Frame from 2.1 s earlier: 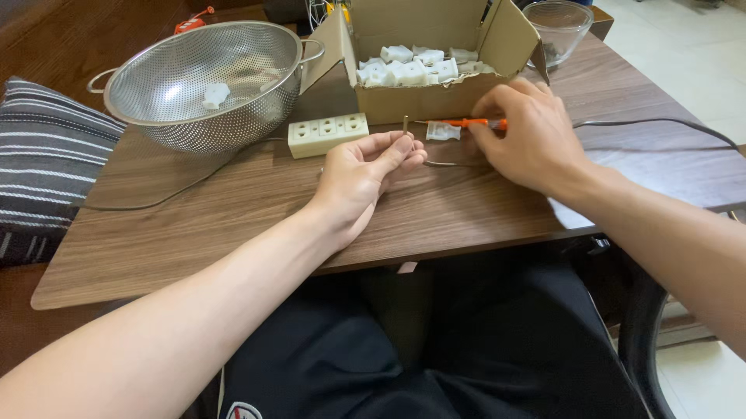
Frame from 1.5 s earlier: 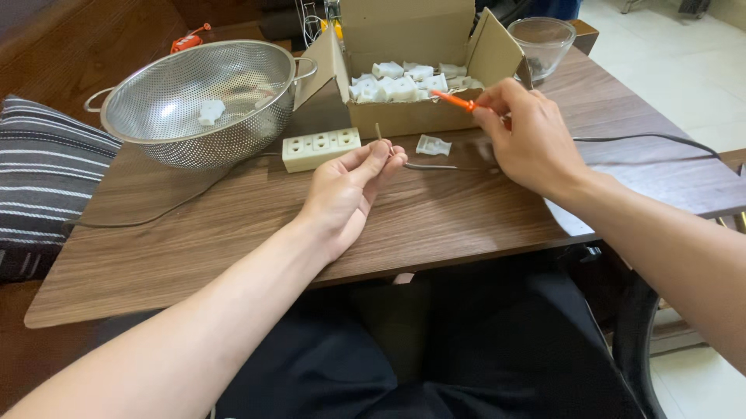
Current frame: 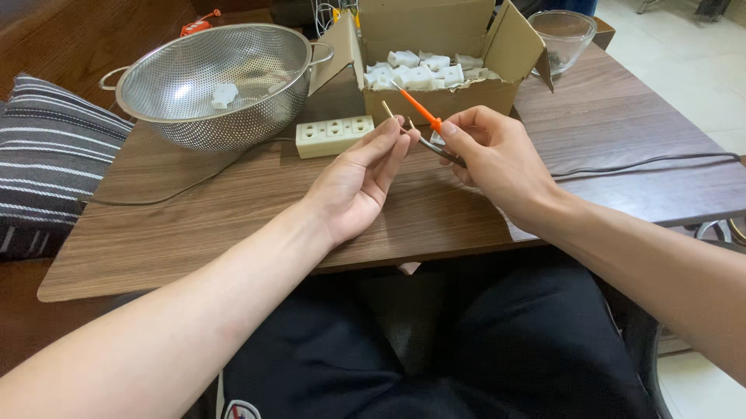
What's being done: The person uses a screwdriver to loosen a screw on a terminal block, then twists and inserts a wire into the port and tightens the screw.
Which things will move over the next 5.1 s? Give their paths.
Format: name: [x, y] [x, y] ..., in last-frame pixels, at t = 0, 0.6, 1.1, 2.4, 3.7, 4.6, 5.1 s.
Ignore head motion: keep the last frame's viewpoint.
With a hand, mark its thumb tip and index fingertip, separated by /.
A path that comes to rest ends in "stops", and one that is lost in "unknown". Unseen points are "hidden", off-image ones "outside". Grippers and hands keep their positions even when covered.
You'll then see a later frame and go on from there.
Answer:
orange screwdriver: [438, 126] [439, 126] [438, 123] [472, 112] [464, 116] stops
gray electrical cable: [600, 170] [595, 155] [593, 144] [600, 131] [605, 137] [601, 135] [609, 135]
left hand: [394, 127]/[397, 119] [402, 129]/[407, 122] [399, 128]/[409, 123] [395, 130]/[398, 128] [398, 133]/[400, 135] stops
right hand: [444, 122]/[438, 127] [443, 127]/[443, 136] [445, 120]/[441, 127] [483, 80]/[493, 111] [471, 90]/[487, 120] [465, 101]/[481, 105] [468, 108]/[476, 119]

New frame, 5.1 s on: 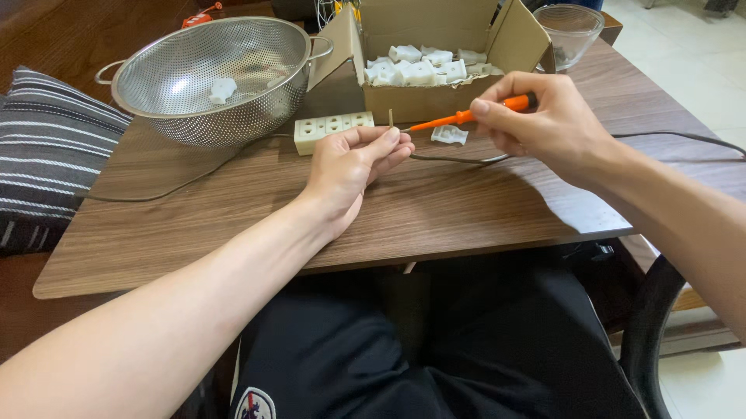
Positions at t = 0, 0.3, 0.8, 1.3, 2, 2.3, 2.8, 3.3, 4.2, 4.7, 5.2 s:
orange screwdriver: [465, 116] [462, 117] [463, 117] [465, 111] [475, 126] [477, 124] [446, 120] stops
gray electrical cable: [618, 135] [616, 140] [618, 136] [615, 136] [608, 135] [608, 137] [605, 134] [597, 128] [598, 109] [604, 109] [597, 109]
brass plug pin terminal: [390, 120] [389, 119] [389, 121] [387, 115] [387, 119] [389, 118] [392, 116] [401, 125] [410, 146] [414, 157] [414, 156]
left hand: [399, 133]/[400, 136] [398, 132]/[398, 135] [398, 134]/[398, 137] [396, 125]/[398, 129] [396, 134]/[389, 117] [395, 134]/[395, 117] [402, 129]/[403, 127] [416, 134]/[414, 129] [458, 174]/[458, 169] [387, 161]/[375, 152] [386, 160]/[377, 161]
right hand: [471, 106]/[480, 117] [470, 109]/[480, 113] [469, 96]/[483, 124] [475, 88]/[491, 113] [487, 137]/[486, 120] [495, 137]/[493, 119] [462, 116]/[461, 116] [427, 152]/[426, 144] [445, 163]/[437, 150] [450, 150]/[442, 143] [447, 152]/[440, 142]

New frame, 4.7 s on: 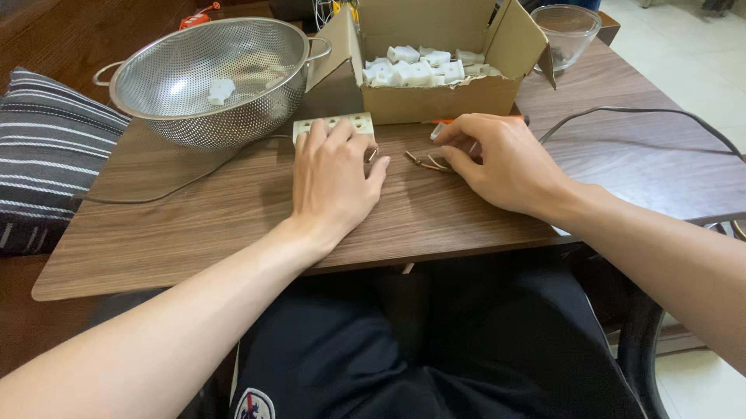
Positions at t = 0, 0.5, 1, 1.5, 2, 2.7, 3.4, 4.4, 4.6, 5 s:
left hand: [385, 161]/[373, 152] [384, 161]/[375, 161] [409, 152]/[419, 148] [416, 162]/[423, 139] [415, 154]/[418, 130] [424, 149]/[419, 141] [424, 151]/[423, 136] [434, 155]/[431, 152] [426, 146]/[424, 142] [431, 153]/[427, 139]
right hand: [447, 151]/[440, 143] [445, 153]/[438, 143] [429, 151]/[423, 141] [427, 163]/[424, 158] [428, 161]/[429, 158] [428, 163]/[428, 155] [429, 164]/[425, 161] [438, 142]/[441, 139] [429, 159]/[431, 151] [428, 153]/[430, 149]

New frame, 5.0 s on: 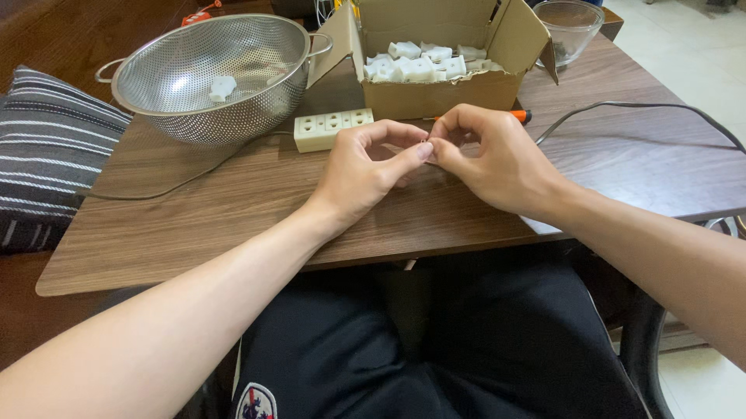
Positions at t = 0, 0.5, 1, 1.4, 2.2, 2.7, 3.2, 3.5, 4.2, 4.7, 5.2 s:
left hand: [432, 149]/[428, 134] [426, 150]/[422, 121] [421, 140]/[422, 134] [422, 132]/[429, 144] [421, 141]/[418, 131] [425, 148]/[425, 142] [435, 151]/[425, 133] [435, 152]/[426, 133] [422, 134]/[425, 145] [423, 145]/[426, 127] [413, 141]/[423, 130]

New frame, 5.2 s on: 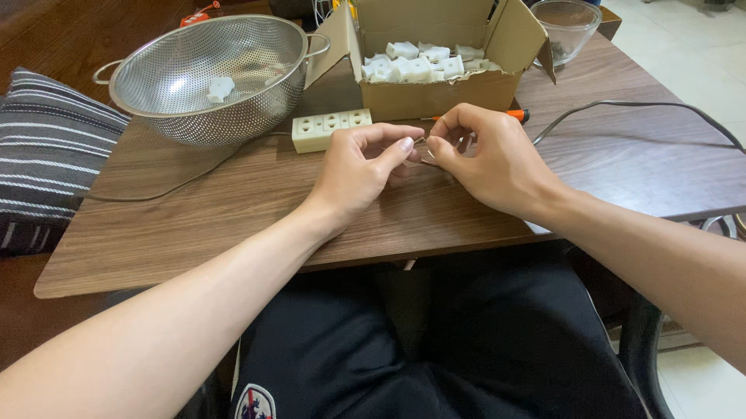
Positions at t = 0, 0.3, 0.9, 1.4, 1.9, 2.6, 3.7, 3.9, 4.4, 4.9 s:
gray electrical cable: [597, 102] [594, 103] [599, 102] [600, 102] [601, 102] [596, 102] [609, 163] [612, 171] [606, 151] [606, 145]
brass plug pin terminal: hidden hidden [416, 158] [417, 157] [418, 159] [418, 165] [430, 104] [430, 101] [418, 111] [424, 117]
left hand: [412, 142]/[422, 130] [417, 146]/[424, 131] [408, 142]/[415, 127] [412, 138]/[411, 136] [412, 147]/[414, 137] [411, 147]/[413, 131] [416, 151]/[427, 140] [419, 139]/[429, 143] [421, 144]/[421, 143] [428, 149]/[427, 145]
right hand: [432, 146]/[436, 143] [431, 154]/[433, 147] [447, 152]/[455, 144] [464, 148]/[454, 141] [464, 149]/[457, 145] [435, 168]/[435, 161] [441, 108]/[436, 114] [443, 107]/[438, 116] [432, 130]/[435, 133] [436, 143]/[433, 136]

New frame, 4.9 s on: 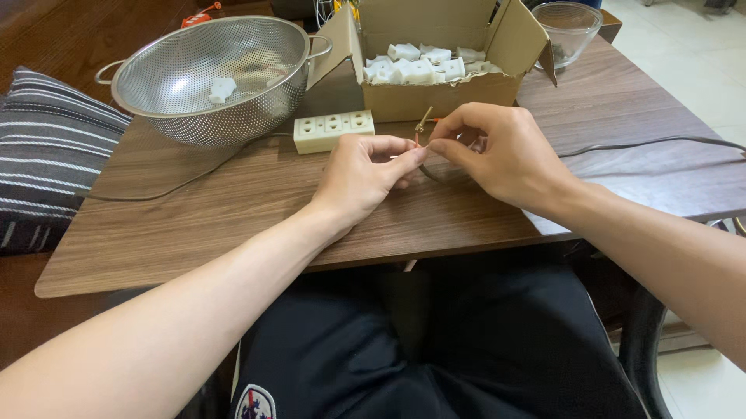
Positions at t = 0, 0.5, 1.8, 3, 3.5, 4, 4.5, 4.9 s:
gray electrical cable: [606, 147] [604, 147] [600, 131] [600, 122] stops
brass plug pin terminal: [424, 118] [424, 119] [424, 117] [411, 161] [416, 150] stops
brass plug pin terminal: hidden hidden hidden hidden [404, 136] [418, 146] stops
left hand: [428, 150]/[428, 146] [429, 152]/[426, 146] [419, 160]/[429, 144] [406, 132]/[401, 123] [409, 140]/[405, 120] [412, 146]/[422, 130] [413, 142]/[420, 129] [407, 141]/[416, 126]
right hand: [436, 144]/[434, 137] [439, 143]/[439, 145] [433, 145]/[433, 148] [437, 157]/[434, 163] [439, 149]/[436, 149] stops

